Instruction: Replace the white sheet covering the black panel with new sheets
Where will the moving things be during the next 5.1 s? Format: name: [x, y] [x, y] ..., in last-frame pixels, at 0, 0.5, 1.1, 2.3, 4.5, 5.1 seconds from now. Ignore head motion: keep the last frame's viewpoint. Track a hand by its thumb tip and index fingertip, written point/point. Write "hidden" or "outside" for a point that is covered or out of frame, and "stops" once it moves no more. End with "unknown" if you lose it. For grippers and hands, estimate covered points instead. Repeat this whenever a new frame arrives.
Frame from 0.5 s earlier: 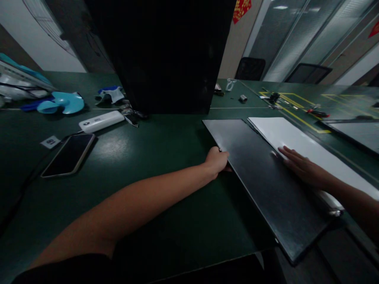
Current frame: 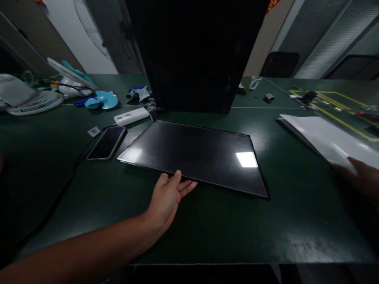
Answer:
black flat panel: [198, 155] [208, 154] hidden hidden hidden hidden
glossy white sheet: [302, 139] [267, 123] [200, 155] [205, 156] hidden hidden
thin translucent white sheet: hidden hidden hidden [303, 141] [206, 155] hidden
left hand: [180, 171]/[179, 171] [177, 170]/[178, 166] [157, 156]/[151, 140] [158, 157]/[154, 140] [153, 154]/[156, 142] [151, 152]/[155, 142]

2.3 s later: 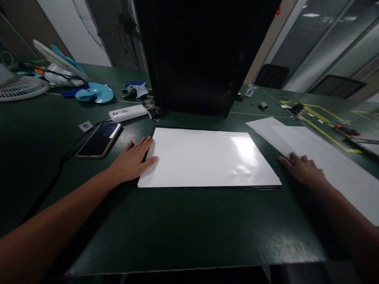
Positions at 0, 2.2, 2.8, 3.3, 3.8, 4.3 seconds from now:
thin translucent white sheet: [293, 148] [205, 157] hidden hidden hidden hidden
thin translucent white sheet: hidden hidden [206, 157] [197, 157] stops
thin translucent white sheet: hidden hidden [327, 164] [327, 164] [323, 162] [261, 150]
left hand: [156, 157]/[152, 140] [152, 154]/[154, 142] [149, 152]/[153, 142] [152, 154]/[154, 141] stops

